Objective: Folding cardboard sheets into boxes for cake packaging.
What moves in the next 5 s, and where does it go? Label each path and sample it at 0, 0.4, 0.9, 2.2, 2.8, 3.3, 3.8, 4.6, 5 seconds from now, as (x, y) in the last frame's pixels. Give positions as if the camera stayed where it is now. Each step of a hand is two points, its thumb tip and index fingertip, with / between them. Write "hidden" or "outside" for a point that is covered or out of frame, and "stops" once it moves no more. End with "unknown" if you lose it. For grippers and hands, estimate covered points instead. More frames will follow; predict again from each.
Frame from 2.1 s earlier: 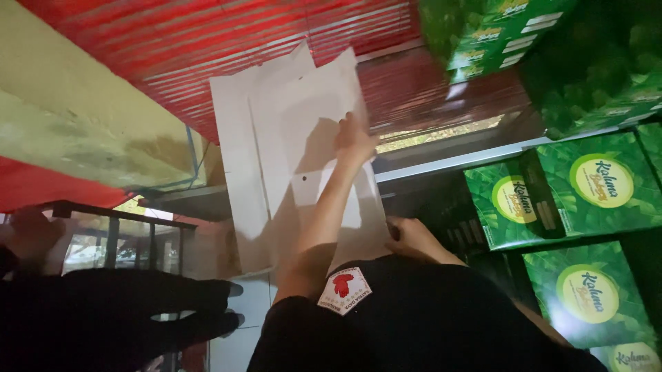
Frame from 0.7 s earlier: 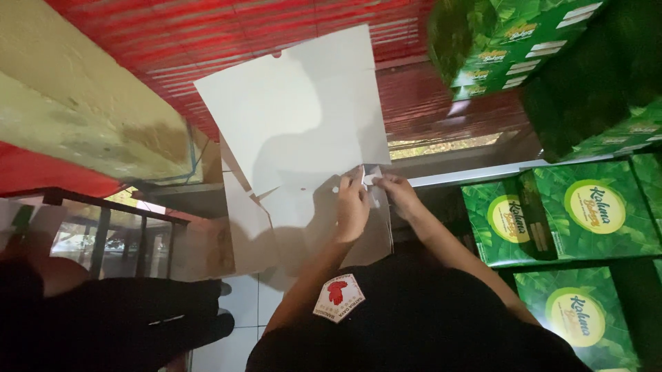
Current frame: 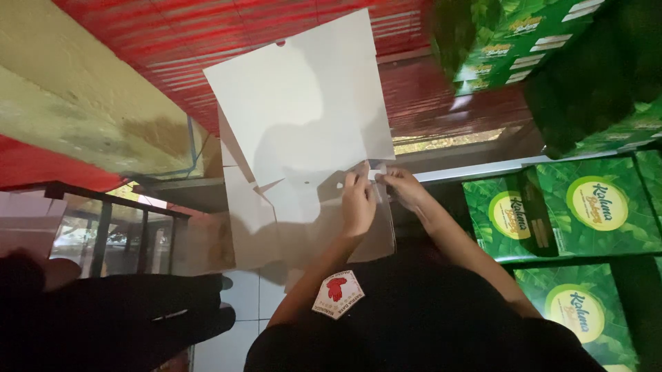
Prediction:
green and white cardboard cake box sheet: (319, 165) (323, 165) (324, 167) (317, 163) (326, 174) (325, 175) (314, 175) (311, 157) (312, 150)
left hand: (370, 189)/(369, 168) (375, 193)/(373, 167) (366, 180)/(363, 172) (376, 123)/(361, 85) (366, 152)/(368, 148) (380, 162)/(377, 161) (387, 152)/(372, 139) (374, 116)/(370, 102) (362, 108)/(349, 89)
right hand: (378, 178)/(380, 180) (379, 179)/(379, 181) (378, 175)/(379, 181) (390, 121)/(392, 123) (397, 130)/(401, 135) (384, 151)/(392, 152) (385, 136)/(393, 134) (382, 115)/(392, 109) (376, 121)/(393, 108)

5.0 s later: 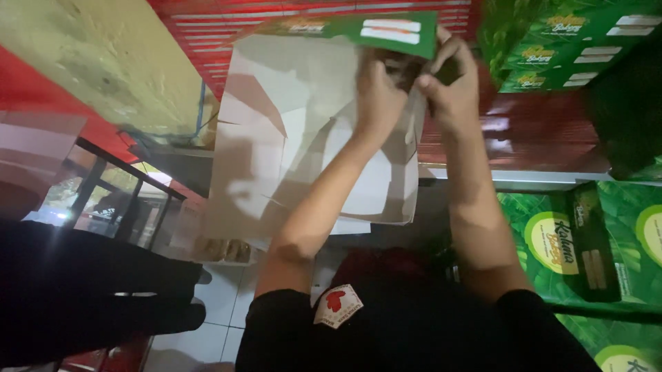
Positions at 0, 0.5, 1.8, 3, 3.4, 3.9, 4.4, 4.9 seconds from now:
green and white cardboard cake box sheet: (336, 119) (374, 118) (421, 117) (415, 113) (398, 115) (385, 130) (397, 138) (402, 142)
left hand: (399, 84)/(388, 60) (299, 55)/(288, 9) (340, 81)/(333, 69) (339, 75)/(334, 68) (349, 94)/(345, 66) (338, 156)/(303, 140) (344, 190)/(333, 174) (342, 170)/(331, 170)
right hand: (419, 84)/(441, 73) (484, 34)/(487, 35) (365, 79)/(364, 58) (353, 69)/(354, 59) (346, 77)/(343, 70) (345, 158)/(346, 146) (340, 164)/(349, 156) (356, 170)/(360, 164)

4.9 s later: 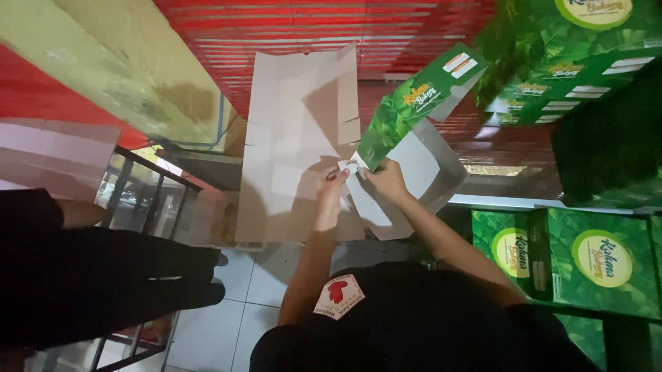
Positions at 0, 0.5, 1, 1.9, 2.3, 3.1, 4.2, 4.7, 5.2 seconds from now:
green and white cardboard cake box sheet: (409, 147) (411, 145) (408, 143) (403, 144) (407, 151) (405, 145) (415, 139) (415, 135) (423, 140)
left hand: (350, 170)/(339, 169) (349, 168)/(341, 172) (353, 170)/(344, 171) (353, 178)/(348, 176) (348, 174)/(345, 173) (350, 169)/(346, 171) (361, 164)/(356, 155) (371, 197)/(365, 198) (378, 199)/(366, 192)
right hand: (364, 172)/(368, 166) (362, 174)/(366, 169) (364, 175)/(365, 169) (363, 176)/(362, 172) (353, 182)/(356, 175) (357, 171)/(359, 174) (381, 188)/(378, 187) (399, 211)/(390, 205) (391, 212)/(386, 202)

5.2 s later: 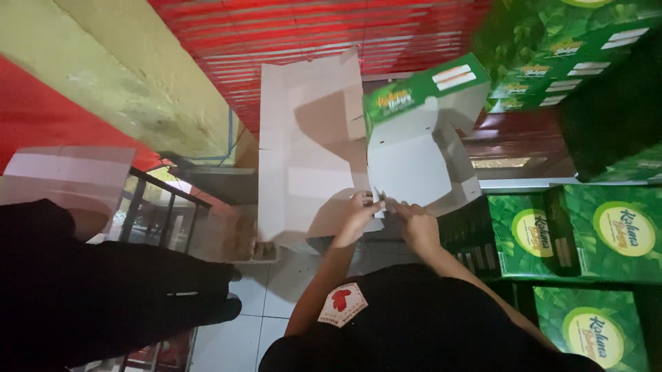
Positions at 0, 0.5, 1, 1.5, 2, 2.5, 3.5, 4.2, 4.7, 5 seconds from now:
green and white cardboard cake box sheet: (422, 139) (429, 144) (432, 148) (429, 148) (438, 180) (449, 175) (441, 171) (444, 172) (447, 167) (445, 163)
left hand: (383, 202)/(370, 197) (383, 198)/(370, 196) (381, 211)/(373, 205) (385, 212)/(379, 210) (386, 220)/(376, 217) (388, 214)/(380, 215) (390, 165)/(376, 170) (379, 160)/(391, 138) (415, 168)/(391, 163) (406, 174)/(380, 164)
right hand: (397, 214)/(391, 205) (392, 216)/(387, 207) (391, 216)/(388, 209) (389, 215)/(384, 215) (384, 215)/(384, 220) (404, 211)/(399, 201) (490, 182)/(499, 194) (486, 156)/(483, 131) (491, 170)/(494, 153) (489, 172)/(492, 153)

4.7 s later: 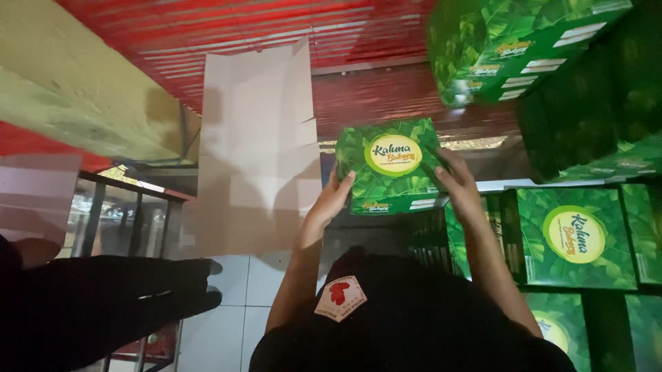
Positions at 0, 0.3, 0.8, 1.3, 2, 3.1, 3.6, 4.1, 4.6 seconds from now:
green and white cardboard cake box sheet: (391, 165) (390, 162) (387, 165) (388, 166) (390, 163) (396, 171) (393, 167) (388, 146) (483, 20)
left hand: (357, 169)/(339, 162) (351, 174)/(330, 163) (349, 171)/(327, 160) (350, 185)/(338, 171) (352, 182)/(344, 169) (368, 194)/(352, 186) (363, 200)/(347, 194) (362, 190)/(346, 184) (342, 191)/(320, 176)
right hand: (432, 169)/(437, 150) (430, 171)/(434, 151) (424, 175)/(427, 156) (422, 180)/(420, 166) (420, 183)/(418, 169) (444, 192)/(451, 192) (439, 191)/(446, 188) (440, 191)/(436, 181) (505, 79)/(498, 67)

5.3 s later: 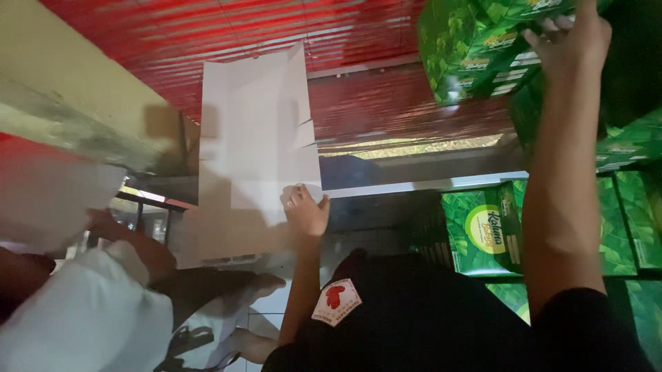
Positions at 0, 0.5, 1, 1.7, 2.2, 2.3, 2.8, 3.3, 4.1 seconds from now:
green and white cardboard cake box sheet: (507, 12) (534, 8) stops
left hand: (325, 194)/(301, 185) (322, 164)/(297, 157) (320, 143)/(299, 137) (314, 142)/(298, 138) (286, 138)/(288, 139) (283, 141)/(289, 141) (300, 144)/(299, 137) (327, 163)/(300, 155) (323, 165)/(295, 151)
right hand: outside/(573, 4) (384, 164)/(403, 145) (371, 186)/(374, 172) (371, 185)/(373, 170) (372, 184)/(376, 173) (373, 185)/(376, 173) (373, 184)/(374, 168) (373, 185)/(373, 170) (325, 222)/(324, 226)

